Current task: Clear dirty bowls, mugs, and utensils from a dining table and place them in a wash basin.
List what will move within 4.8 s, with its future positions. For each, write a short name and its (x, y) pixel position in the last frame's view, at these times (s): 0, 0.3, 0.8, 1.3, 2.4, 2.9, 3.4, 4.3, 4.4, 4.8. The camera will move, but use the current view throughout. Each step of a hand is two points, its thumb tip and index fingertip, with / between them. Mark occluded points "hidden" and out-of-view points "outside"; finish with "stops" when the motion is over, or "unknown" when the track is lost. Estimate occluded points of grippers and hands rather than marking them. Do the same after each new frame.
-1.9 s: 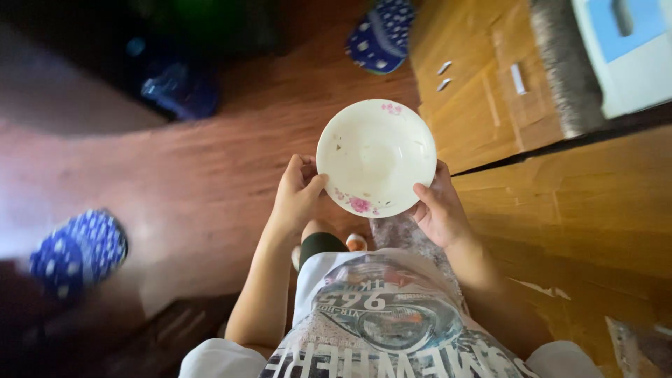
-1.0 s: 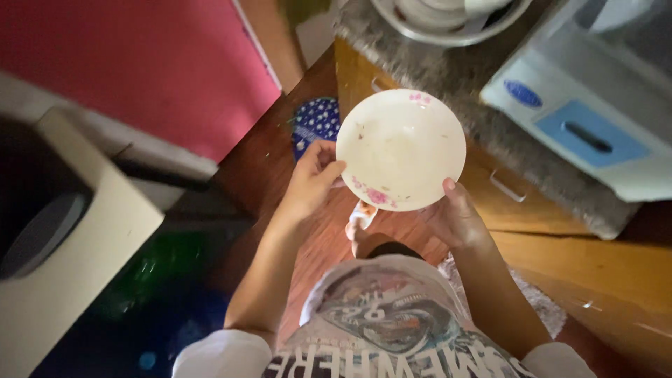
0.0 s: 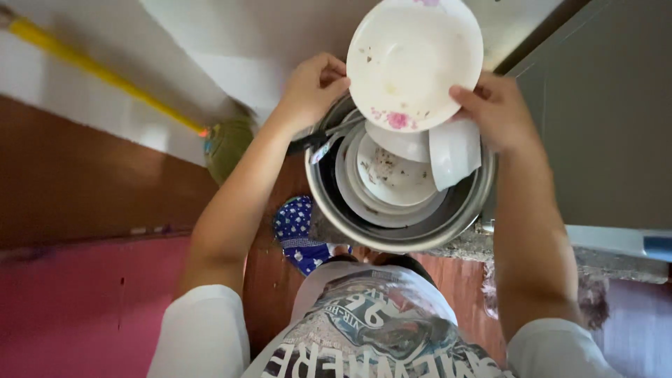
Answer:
white bowl with pink flowers: (415, 63) (410, 40) (399, 76) (388, 102) hidden hidden hidden hidden hidden hidden
left hand: (347, 80)/(343, 73) (353, 69)/(345, 62) (348, 102)/(349, 92) (343, 118)/(358, 104) outside outside outside outside outside outside
right hand: (453, 90)/(450, 84) (449, 60)/(444, 52) (439, 96)/(436, 64) (437, 101)/(419, 80) outside outside outside outside outside outside

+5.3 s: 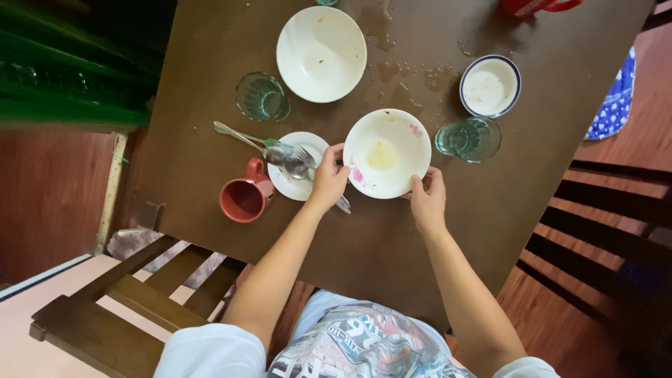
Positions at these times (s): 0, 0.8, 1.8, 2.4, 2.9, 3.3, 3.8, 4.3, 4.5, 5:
white floral bowl with yellow residue: (386, 153) (521, 341) outside outside outside outside outside outside outside outside
left hand: (348, 165)/(345, 145) (483, 314)/(484, 297) outside outside outside outside outside outside outside outside
right hand: (414, 175)/(417, 168) (514, 356)/(520, 350) outside outside outside outside outside outside outside outside

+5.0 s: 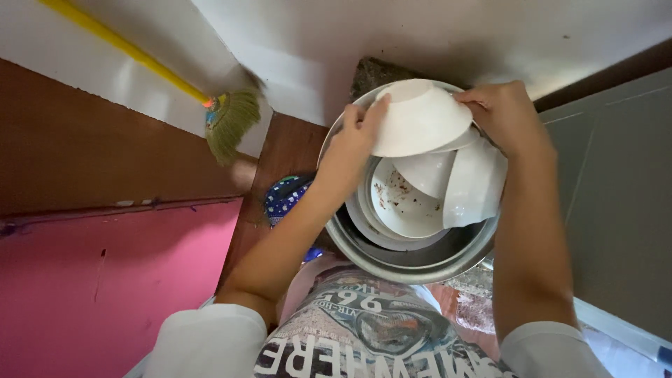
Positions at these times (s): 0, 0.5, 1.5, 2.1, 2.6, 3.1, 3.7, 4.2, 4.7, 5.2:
white floral bowl with yellow residue: (417, 118) (412, 120) (442, 155) hidden hidden hidden hidden hidden hidden hidden
left hand: (363, 144)/(387, 97) (361, 144)/(375, 96) (479, 326)/(507, 323) outside outside outside outside outside outside outside
right hand: (461, 106)/(455, 95) (476, 115)/(473, 94) (509, 348)/(527, 336) outside outside outside outside outside outside outside

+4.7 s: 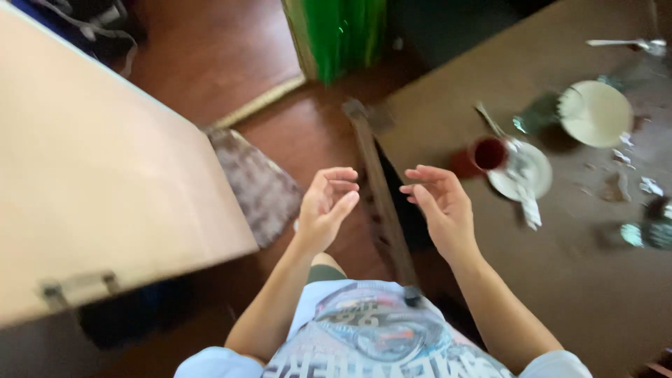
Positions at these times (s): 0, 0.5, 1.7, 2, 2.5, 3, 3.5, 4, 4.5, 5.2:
plain white bowl: (595, 113) (595, 113) (595, 113) (595, 113) (595, 113) (588, 112) (553, 48) (402, 36) (245, 106) (282, 355)
left hand: (351, 200)/(346, 179) (262, 60)/(268, 41) outside (556, 20)/(562, 31) (577, 88)/(581, 101) (565, 93)/(576, 101) (540, 30)/(552, 37) (422, 20)/(433, 39) (292, 102)/(293, 126) (316, 299)/(328, 317)
right hand: (419, 189)/(419, 170) (343, 80)/(351, 62) (499, 8)/(516, 18) (540, 42)/(546, 51) (556, 95)/(548, 105) (550, 105)/(547, 107) (511, 59)/(507, 68) (373, 51)/(377, 65) (216, 100)/(228, 125) (246, 356)/(271, 363)

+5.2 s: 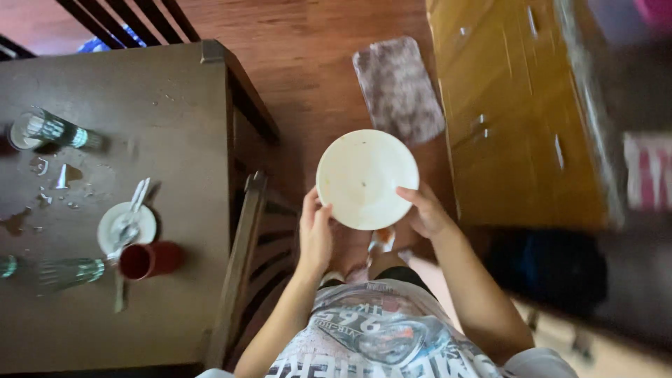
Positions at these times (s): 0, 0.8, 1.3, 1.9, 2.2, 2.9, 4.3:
plain white bowl: (368, 180) outside outside outside outside outside outside
left hand: (327, 208)/(326, 188) outside outside outside outside outside outside
right hand: (400, 190)/(388, 173) outside outside outside outside outside outside

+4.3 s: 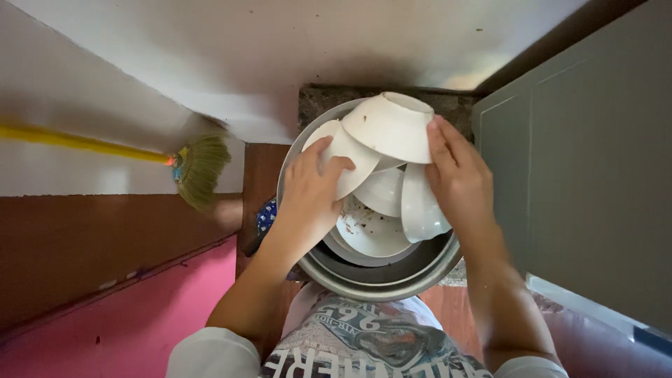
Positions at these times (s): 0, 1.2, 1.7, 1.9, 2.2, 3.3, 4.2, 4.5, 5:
white floral bowl with yellow residue: (342, 155) (319, 188) hidden hidden hidden hidden hidden hidden hidden
plain white bowl: (393, 127) (344, 141) (336, 155) (336, 155) (342, 156) hidden hidden hidden hidden
left hand: (340, 201)/(349, 166) (339, 208)/(295, 142) (339, 217)/(312, 150) (336, 213)/(311, 150) (361, 225)/(345, 171) outside outside outside outside
right hand: (435, 158)/(431, 122) (383, 173)/(371, 134) (369, 186)/(341, 163) (367, 187)/(336, 162) (382, 200)/(387, 162) outside outside outside outside

